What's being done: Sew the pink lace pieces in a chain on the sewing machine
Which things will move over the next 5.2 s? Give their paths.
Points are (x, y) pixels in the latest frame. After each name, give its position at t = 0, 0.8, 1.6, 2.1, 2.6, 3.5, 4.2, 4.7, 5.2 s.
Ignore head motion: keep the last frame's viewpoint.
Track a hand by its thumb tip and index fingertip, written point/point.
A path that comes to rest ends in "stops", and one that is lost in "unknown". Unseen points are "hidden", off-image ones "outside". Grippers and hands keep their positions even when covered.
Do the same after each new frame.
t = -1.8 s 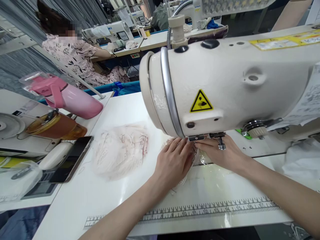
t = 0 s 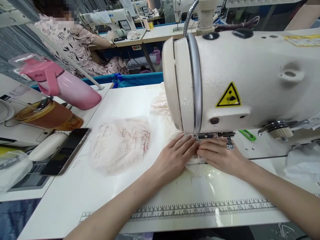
pink lace piece: (190, 148) (189, 147) (187, 144) (185, 143) (185, 142) (185, 142) (185, 140) (181, 139) (180, 139)
left hand: (188, 153)/(198, 146) (186, 155)/(197, 143) (188, 157)/(197, 146) (182, 154)/(192, 143) (188, 156)/(192, 142) (193, 154)/(195, 141) (185, 152)/(193, 144) (190, 156)/(187, 160) (189, 160)/(182, 168)

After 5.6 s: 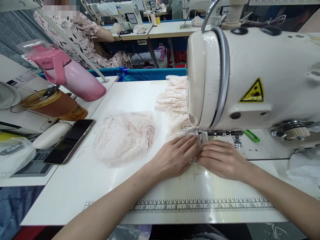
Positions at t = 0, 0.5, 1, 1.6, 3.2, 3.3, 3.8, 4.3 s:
pink lace piece: (186, 133) (187, 135) (187, 135) (189, 135) (184, 131) (185, 130) (184, 129) (181, 126)
left hand: (193, 157)/(199, 146) (190, 156)/(199, 141) (194, 157)/(200, 141) (195, 155)/(202, 140) (192, 146)/(196, 143) (193, 146)/(196, 141) (196, 151)/(201, 140) (196, 150)/(200, 139)
right hand: (203, 160)/(198, 163) (201, 158)/(198, 162) (206, 156)/(200, 160) (208, 149)/(205, 154) (208, 143)/(199, 146) (208, 143)/(200, 145) (210, 140)/(200, 143) (209, 140)/(201, 137)

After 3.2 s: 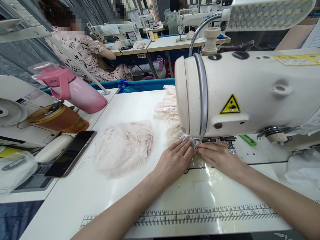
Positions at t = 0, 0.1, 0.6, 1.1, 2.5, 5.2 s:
pink lace piece: (124, 148) (124, 148) (124, 148) (124, 148) (124, 148) (111, 154)
left hand: (190, 153)/(193, 150) (191, 153)/(194, 148) (194, 158)/(199, 147) (194, 157)/(198, 145) (194, 154)/(197, 143) (73, 140)/(79, 154)
right hand: (205, 150)/(197, 152) (205, 149)/(198, 152) (206, 146)/(197, 150) (207, 146)/(199, 143) (203, 152)/(197, 144) unknown

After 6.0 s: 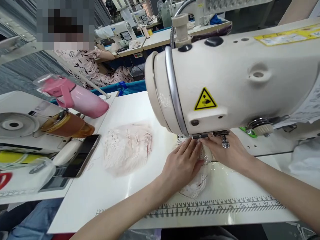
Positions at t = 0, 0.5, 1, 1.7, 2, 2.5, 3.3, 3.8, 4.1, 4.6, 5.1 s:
pink lace piece: (194, 171) (193, 168) (193, 167) (186, 157) (188, 151) (189, 150) (186, 150) (185, 150) (185, 148) (184, 145) (184, 144)
left hand: (204, 160)/(201, 143) (201, 157)/(200, 142) (201, 156)/(199, 141) (192, 194)/(193, 189) (181, 165)/(181, 163) (194, 161)/(197, 165) (194, 164)/(198, 157) (193, 164)/(198, 157) (185, 162)/(191, 157) (183, 157)/(191, 148) (192, 157)/(196, 144)

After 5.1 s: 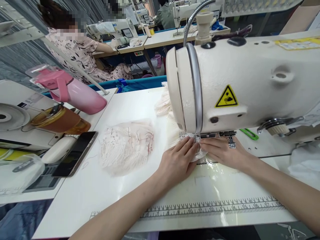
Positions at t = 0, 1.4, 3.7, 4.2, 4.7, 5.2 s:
pink lace piece: (188, 143) (184, 138) (185, 137) (185, 137) (185, 136) (182, 135)
left hand: (195, 157)/(199, 144) (190, 154)/(197, 148) (192, 155)/(200, 145) (191, 153)/(200, 146) (191, 154)/(201, 142) (192, 151)/(196, 140)
right hand: (212, 145)/(204, 149) (202, 151)/(196, 153) (211, 144)/(201, 145) (204, 152)/(193, 153) (206, 150)/(193, 151) (211, 145)/(199, 146)

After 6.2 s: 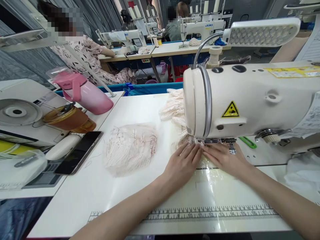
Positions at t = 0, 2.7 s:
pink lace piece: (131, 149) (198, 169)
left hand: (194, 157)/(201, 149) (187, 172)/(188, 176)
right hand: (208, 152)/(201, 148) (212, 145)/(209, 142)

